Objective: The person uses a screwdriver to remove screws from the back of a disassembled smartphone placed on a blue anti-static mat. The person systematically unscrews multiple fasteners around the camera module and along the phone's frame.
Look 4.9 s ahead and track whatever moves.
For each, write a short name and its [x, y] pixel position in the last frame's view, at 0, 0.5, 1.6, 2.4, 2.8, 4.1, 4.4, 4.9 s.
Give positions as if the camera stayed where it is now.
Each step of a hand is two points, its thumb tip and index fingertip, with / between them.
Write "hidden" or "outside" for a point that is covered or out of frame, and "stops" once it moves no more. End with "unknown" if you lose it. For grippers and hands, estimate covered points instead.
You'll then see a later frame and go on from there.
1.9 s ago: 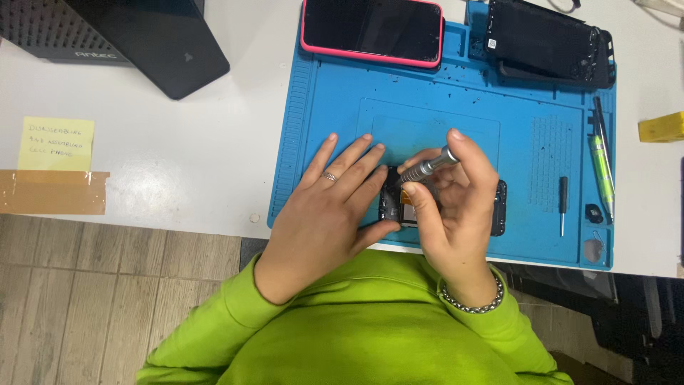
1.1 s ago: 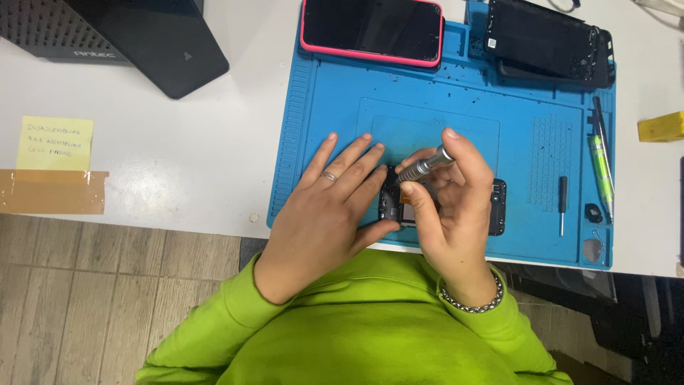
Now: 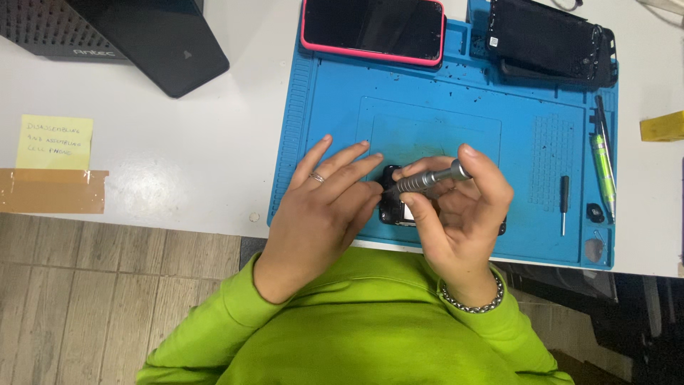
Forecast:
silver precision screwdriver: [426, 180] [437, 176] [446, 176] [591, 179] [593, 173] [544, 156] [537, 166] [530, 168]
opened smartphone with exposed battery: [440, 201] [440, 201] [440, 201] [449, 201] [449, 201] [422, 207] stops
left hand: [379, 196]/[377, 195] [355, 164]/[353, 170] [208, 72]/outside [446, 244]/[457, 151] [431, 235]/[438, 137] [473, 243]/[480, 180] [472, 245]/[471, 192] [472, 246]/[469, 191]
right hand: [408, 196]/[463, 156] [414, 191]/[474, 152] [425, 194]/[488, 149] [554, 183]/[665, 161] [557, 177]/[662, 150] [518, 168]/[582, 126] [513, 177]/[580, 137] [513, 182]/[566, 139]

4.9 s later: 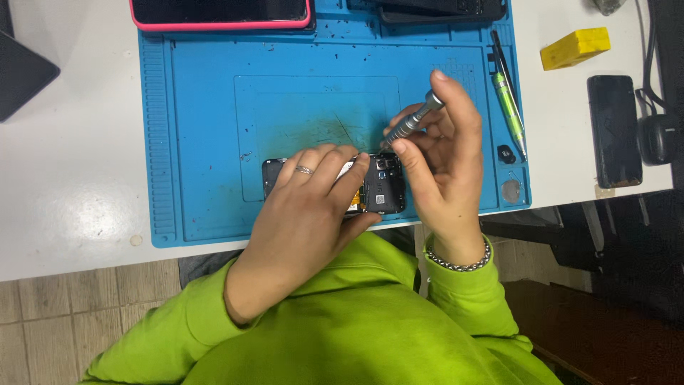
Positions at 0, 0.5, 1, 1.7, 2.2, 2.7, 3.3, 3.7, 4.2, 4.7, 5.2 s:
right hand: [397, 142]/[436, 85] [381, 139]/[428, 81] [371, 148]/[419, 76] [394, 137]/[431, 81] [391, 136]/[424, 83] [394, 138]/[428, 87] [397, 138]/[425, 82] [389, 137]/[423, 80] [379, 143]/[424, 88] [381, 154]/[424, 86] [382, 147]/[424, 82]

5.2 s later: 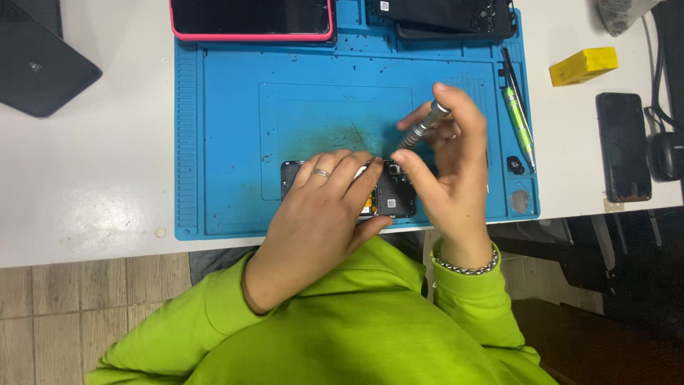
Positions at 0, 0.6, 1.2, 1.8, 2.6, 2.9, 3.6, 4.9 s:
right hand: [395, 152]/[437, 93] [403, 145]/[442, 95] [401, 148]/[438, 98] [406, 145]/[436, 90] [395, 145]/[433, 96] [412, 147]/[437, 91] [400, 142]/[440, 88] [399, 147]/[442, 89]

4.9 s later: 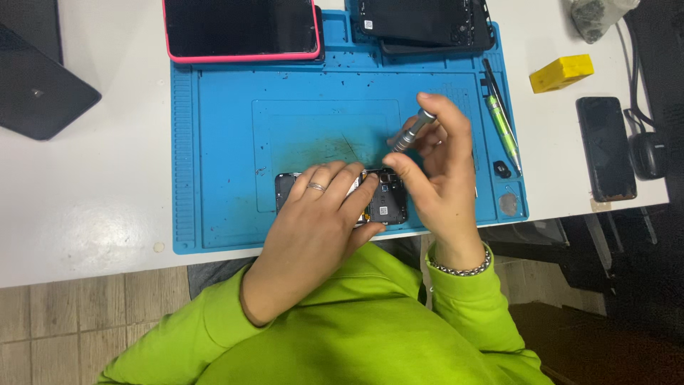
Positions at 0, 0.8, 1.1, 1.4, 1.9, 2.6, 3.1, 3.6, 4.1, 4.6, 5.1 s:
silver precision screwdriver: [408, 137] [404, 140] [406, 137] [403, 139] [434, 132] [415, 138] [417, 137] [415, 139] stops
right hand: [386, 157]/[422, 102] [401, 154]/[415, 106] [397, 152]/[422, 100] [381, 156]/[413, 105] [423, 141]/[462, 95] [401, 151]/[435, 100] [394, 152]/[436, 109] [400, 157]/[429, 105] [411, 151]/[425, 109] [404, 150]/[422, 100] [401, 156]/[422, 104]

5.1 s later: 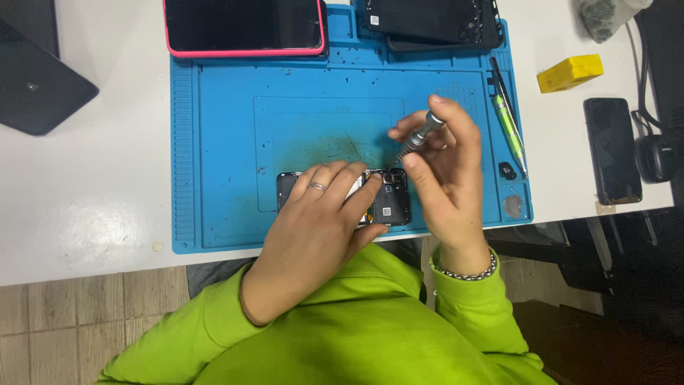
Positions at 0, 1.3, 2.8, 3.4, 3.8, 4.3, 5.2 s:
right hand: [408, 157]/[430, 105] [413, 150]/[440, 97] [397, 153]/[438, 104] [414, 151]/[440, 98] [405, 153]/[430, 99] [419, 150]/[445, 99] [410, 152]/[428, 101]

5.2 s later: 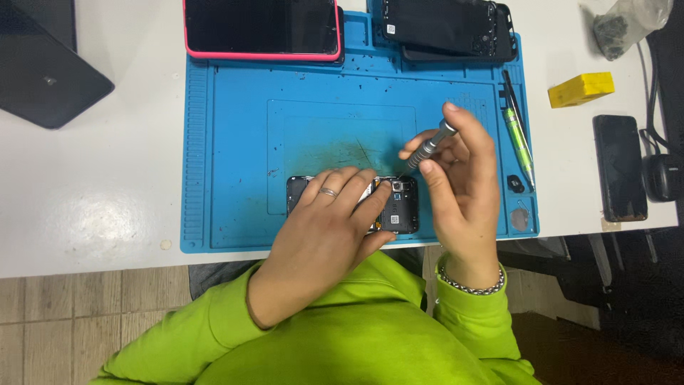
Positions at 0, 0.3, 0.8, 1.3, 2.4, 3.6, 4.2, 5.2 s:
silver precision screwdriver: [427, 148] [428, 142] [424, 143] [424, 145] [457, 148] [446, 153] [449, 150] [451, 149]
right hand: [425, 161]/[446, 112] [410, 157]/[441, 106] [417, 155]/[439, 102] [415, 161]/[437, 107] [432, 156]/[488, 113] [442, 165]/[467, 120] [423, 168]/[472, 118] [446, 161]/[476, 114]

